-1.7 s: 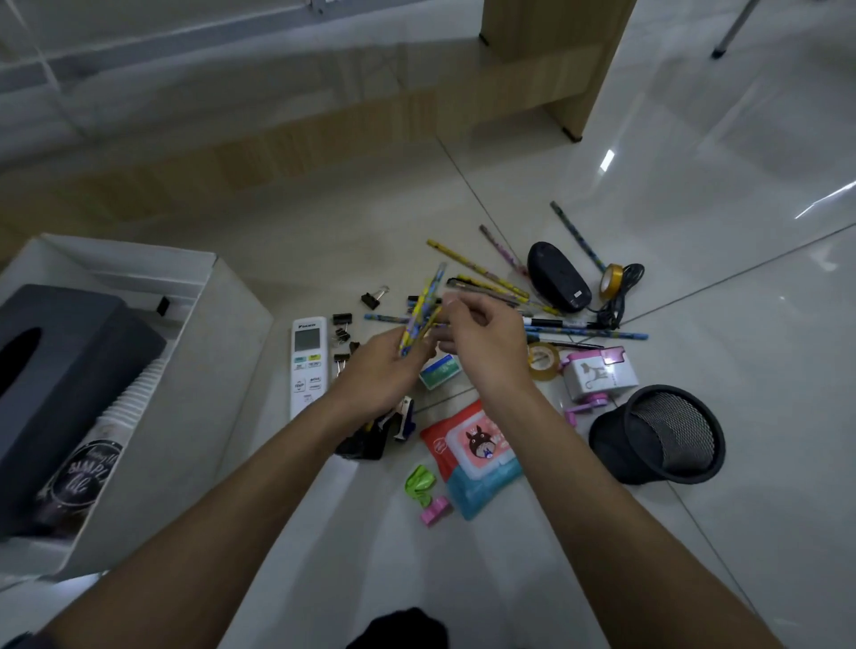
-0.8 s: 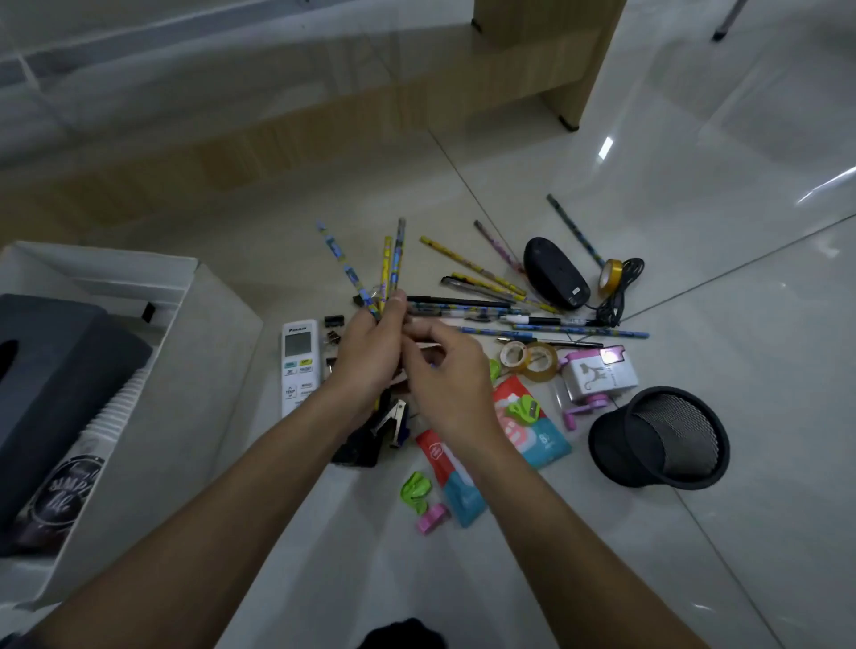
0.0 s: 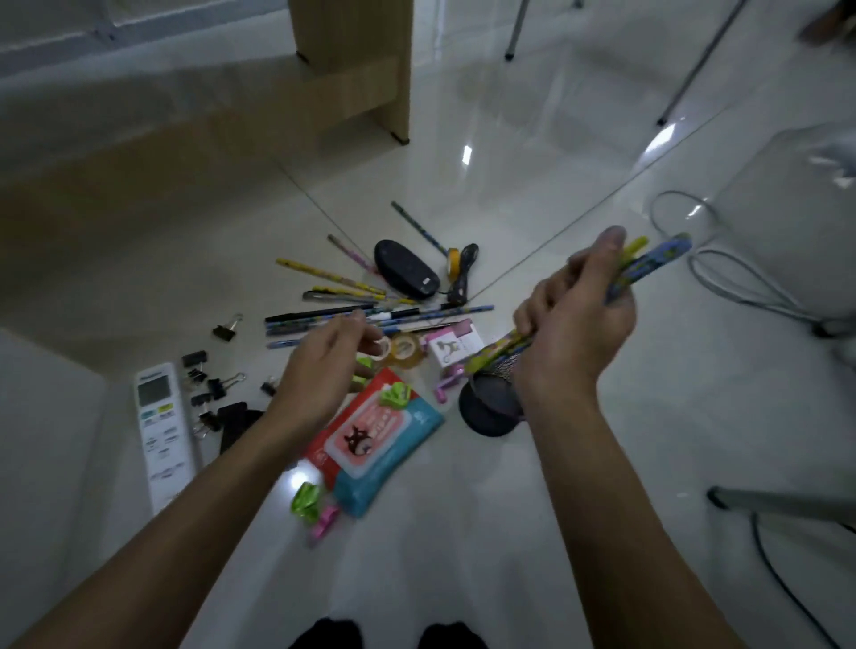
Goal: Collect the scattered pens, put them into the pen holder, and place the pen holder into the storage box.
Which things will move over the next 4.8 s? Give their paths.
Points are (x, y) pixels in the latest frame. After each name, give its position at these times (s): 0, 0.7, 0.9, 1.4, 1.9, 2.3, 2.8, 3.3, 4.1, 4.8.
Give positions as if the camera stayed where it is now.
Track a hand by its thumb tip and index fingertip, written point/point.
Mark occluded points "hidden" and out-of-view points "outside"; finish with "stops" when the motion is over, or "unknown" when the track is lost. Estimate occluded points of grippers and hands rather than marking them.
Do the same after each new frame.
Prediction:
bunch of yellow and blue pencils: (582, 302) (517, 346) stops
bunch of blue and black pens: (341, 324) (341, 324) (341, 324) (341, 324) (341, 324) (419, 368) (412, 396) (407, 378) (426, 394) (401, 388)
black marker with white cap: (399, 313) (399, 313) (399, 313) (399, 313) (399, 313) (399, 313) (399, 313) (399, 313) (398, 314) (375, 437)
blue patterned pencil: (441, 313) (441, 313) (441, 313) (441, 313) (441, 313) (441, 313) (441, 313) (441, 313) (416, 314) (396, 343)
slim black pen: (316, 313) (316, 313) (316, 313) (316, 313) (316, 313) (316, 313) (316, 313) (316, 313) (316, 313) (341, 316)
left hand: (355, 308)/(383, 336) (366, 335)/(376, 339) (340, 338)/(346, 327) (360, 328)/(355, 325) (401, 332)/(384, 335) (401, 359)/(405, 359) (352, 323)/(347, 311) (389, 311)/(400, 310) (367, 337)/(365, 318) (336, 330)/(333, 304)
right hand: (606, 237)/(570, 274) (440, 304)/(439, 282) (376, 362)/(367, 350) (398, 355)/(385, 347) (418, 356)/(402, 351) (414, 336)/(384, 341) (393, 342)/(395, 355) (393, 314)/(372, 335) (410, 335)/(408, 360) (370, 336)/(379, 361)

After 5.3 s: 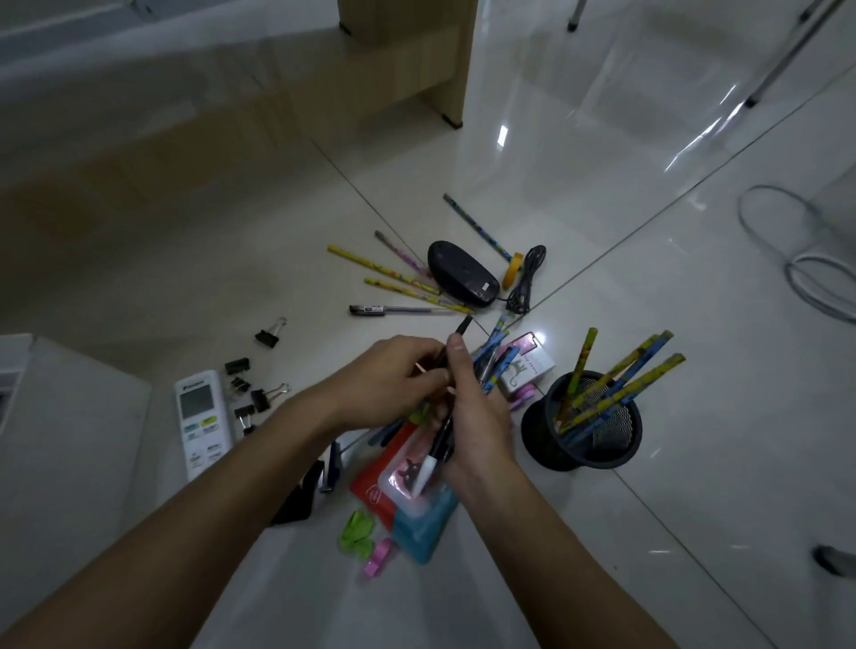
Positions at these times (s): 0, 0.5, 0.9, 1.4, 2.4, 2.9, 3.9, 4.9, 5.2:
bunch of blue and black pens: (465, 395) (472, 400) (472, 395) (762, 367) (608, 368) stops
black marker with white cap: (436, 448) (440, 415) (451, 430) hidden hidden hidden hidden hidden hidden
slim black pen: (444, 351) (438, 382) hidden hidden hidden hidden hidden hidden hidden
clear gel pen: (399, 310) (421, 310) (443, 347) hidden hidden hidden hidden hidden hidden
short yellow pencil: (417, 296) (417, 296) (417, 296) (417, 296) (434, 297) (396, 280) (403, 297) (453, 203) (464, 345)
long yellow pencil: (383, 269) (383, 269) (383, 269) (383, 269) (383, 269) (383, 269) (392, 276) (405, 211) (461, 352)
pink patterned pencil: (401, 253) (401, 253) (401, 253) (401, 253) (401, 253) (401, 253) (411, 286) (469, 192) (481, 337)
dark blue patterned pencil: (477, 227) (477, 227) (477, 227) (477, 227) (477, 227) (477, 227) (477, 227) (457, 207) (473, 352)
left hand: (447, 366)/(456, 374) (406, 308)/(411, 305) (429, 356)/(438, 348) (503, 375)/(530, 388) (410, 309)/(424, 298) (391, 302)/(384, 301) (406, 287)/(399, 283) (440, 208)/(431, 195) (435, 377)/(440, 367)
right hand: (447, 331)/(443, 356) (467, 339)/(449, 362) (456, 319)/(460, 347) (723, 295)/(715, 347) (441, 396)/(432, 376) (445, 354)/(438, 335) (455, 353)/(449, 331) (453, 345)/(446, 341) (429, 338)/(406, 357)

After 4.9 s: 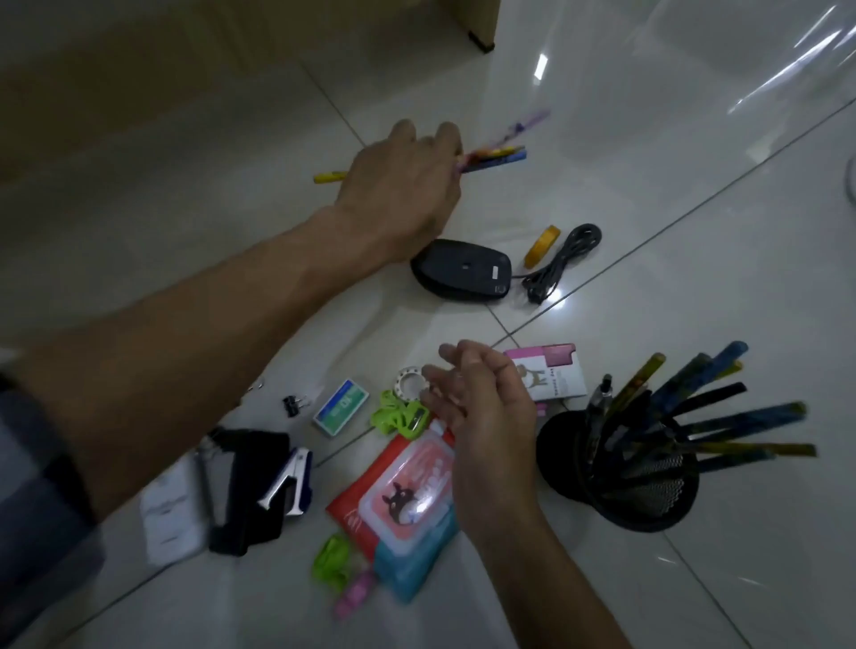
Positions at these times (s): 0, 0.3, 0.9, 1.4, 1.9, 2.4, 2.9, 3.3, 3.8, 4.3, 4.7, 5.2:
black mesh pen holder: (618, 470) (618, 470) (618, 470) (618, 470) (642, 459) (606, 458) (363, 455) outside outside outside outside outside
short yellow pencil: (471, 158) (471, 360) outside hidden hidden hidden hidden hidden hidden hidden hidden hidden
long yellow pencil: (408, 166) (465, 368) outside hidden hidden hidden hidden hidden hidden hidden hidden hidden
pink patterned pencil: (495, 142) (494, 340) outside (657, 522) (693, 476) (640, 469) (529, 456) outside outside outside outside outside
dark blue patterned pencil: (476, 163) (482, 366) outside hidden hidden hidden hidden hidden hidden hidden hidden hidden
left hand: (454, 164)/(443, 145) (431, 394)/(439, 378) (483, 478)/(510, 476) (559, 517)/(583, 486) (686, 520)/(650, 342) (660, 520)/(626, 393) (416, 537)/(353, 340) outside outside outside outside outside
right hand: (457, 353)/(448, 346) (424, 352)/(396, 365) outside/(855, 569) outside outside (661, 468)/(816, 427) (362, 412)/(363, 413) outside outside outside outside outside

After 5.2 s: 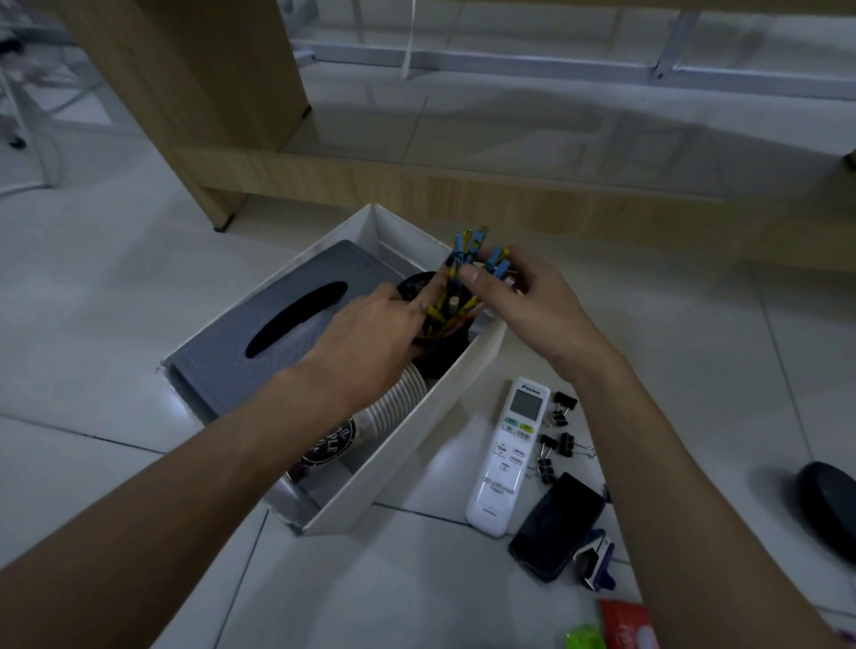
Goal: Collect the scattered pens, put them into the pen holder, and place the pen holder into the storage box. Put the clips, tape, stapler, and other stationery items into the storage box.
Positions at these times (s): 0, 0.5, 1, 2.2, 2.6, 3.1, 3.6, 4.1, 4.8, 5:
pink patterned pencil: (485, 288) (479, 290) (452, 310) stops
bunch of black binder clips: (556, 444) (556, 444) (556, 444) (549, 451) (543, 429) (493, 438) (488, 442) (496, 441) (563, 437) (560, 444)
left hand: (424, 337)/(441, 266) (451, 327)/(443, 244) (444, 343)/(416, 236) (602, 473)/(621, 474) (555, 400)/(581, 418) (520, 416)/(530, 425) (505, 420)/(523, 435) (518, 429)/(533, 436) (600, 450)/(597, 427) (597, 452)/(584, 436)
right hand: (464, 269)/(463, 259) (457, 320)/(479, 268) (470, 322)/(491, 271) (632, 495)/(619, 484) (592, 436)/(583, 422) (559, 448)/(552, 436) (562, 456)/(549, 439) (552, 453)/(555, 435) (648, 466)/(641, 445) (648, 465)/(640, 445)

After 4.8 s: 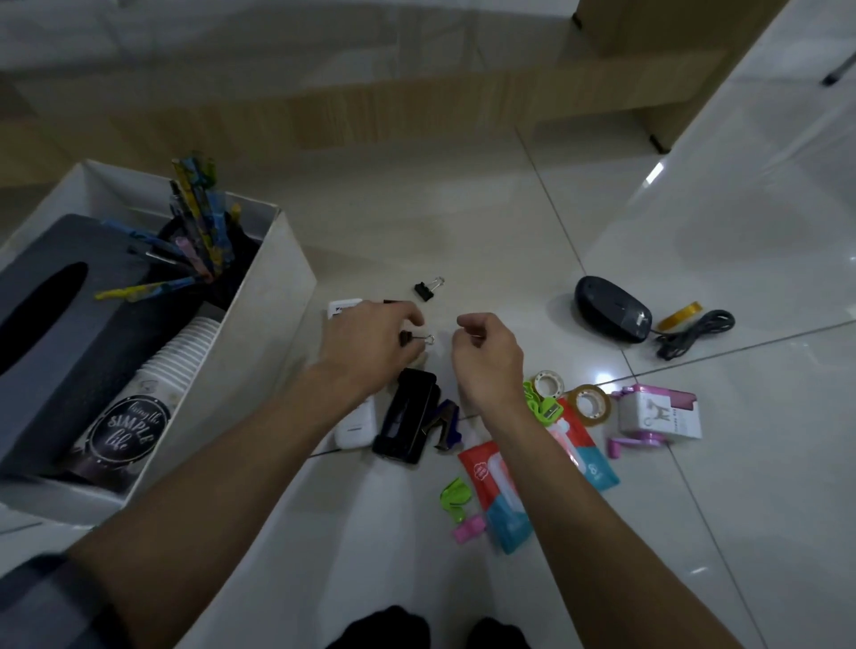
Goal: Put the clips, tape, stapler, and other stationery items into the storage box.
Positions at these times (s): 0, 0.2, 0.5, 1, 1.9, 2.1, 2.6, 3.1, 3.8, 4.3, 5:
bunch of black binder clips: (407, 339) (411, 345) (407, 337) (390, 332) (341, 333) (341, 331) (349, 328) (348, 318) (354, 292) (108, 139) (173, 230)
black binder clip: (393, 305) (393, 305) (393, 305) (393, 305) (379, 309) (395, 305) (407, 290) (420, 273) hidden hidden hidden
left hand: (423, 335)/(418, 317) (427, 338)/(415, 329) (420, 337)/(413, 328) (404, 326)/(394, 334) (344, 297)/(351, 311) (344, 296)/(351, 310) (350, 294)/(358, 305) (344, 283)/(356, 292) (284, 233)/(332, 253) outside/(19, 204) (71, 236)/(85, 207)
right hand: (465, 331)/(459, 317) (465, 331)/(458, 318) (456, 327)/(447, 314) (447, 332)/(433, 318) (391, 305)/(383, 297) (394, 308)/(389, 296) (424, 297)/(413, 284) (422, 281)/(424, 265) (342, 262)/(309, 252) (41, 95)/(71, 138) (123, 175)/(127, 183)

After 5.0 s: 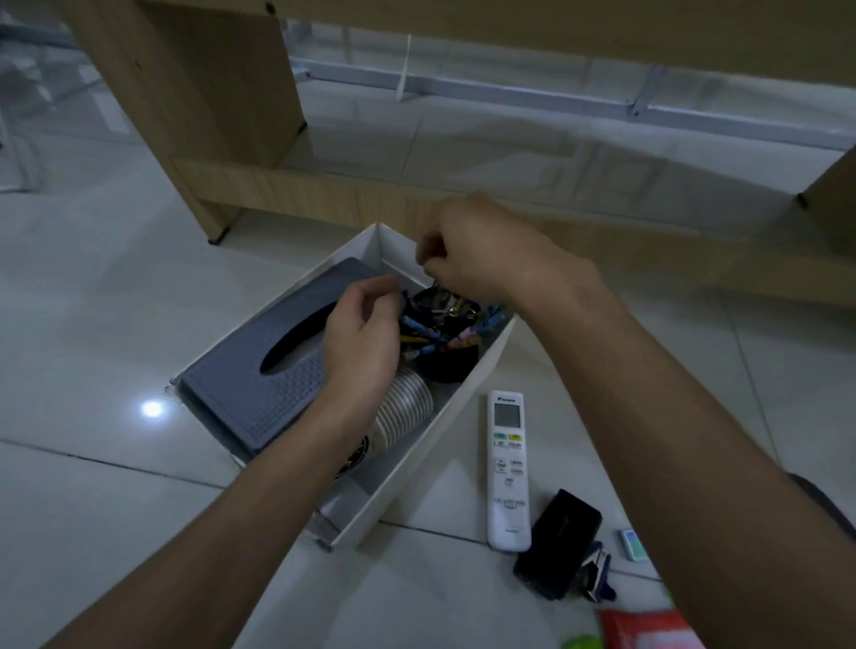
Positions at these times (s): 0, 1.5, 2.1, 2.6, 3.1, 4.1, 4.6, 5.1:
green plastic clip: (726, 619) (726, 619) (675, 617) (605, 628) (543, 613) outside outside (412, 464)
green plastic clip: (708, 594) (708, 594) (708, 594) (686, 588) (541, 611) (559, 644) (502, 571) (417, 460)
green plastic clip: outside outside outside outside outside outside (497, 578) (421, 456)
pink plastic clip: outside outside outside outside outside outside (533, 593) (378, 428)
left hand: (386, 292)/(401, 273) (592, 603)/(627, 604) (647, 591)/(671, 615) (621, 579)/(643, 607) (542, 544)/(563, 567) (566, 580)/(578, 619) (618, 647)/(638, 624) (307, 440)/(349, 431)
right hand: (436, 258)/(429, 262) (625, 598)/(621, 589) (669, 624)/(683, 592) (669, 588)/(690, 578) outside/(586, 628) outside unknown

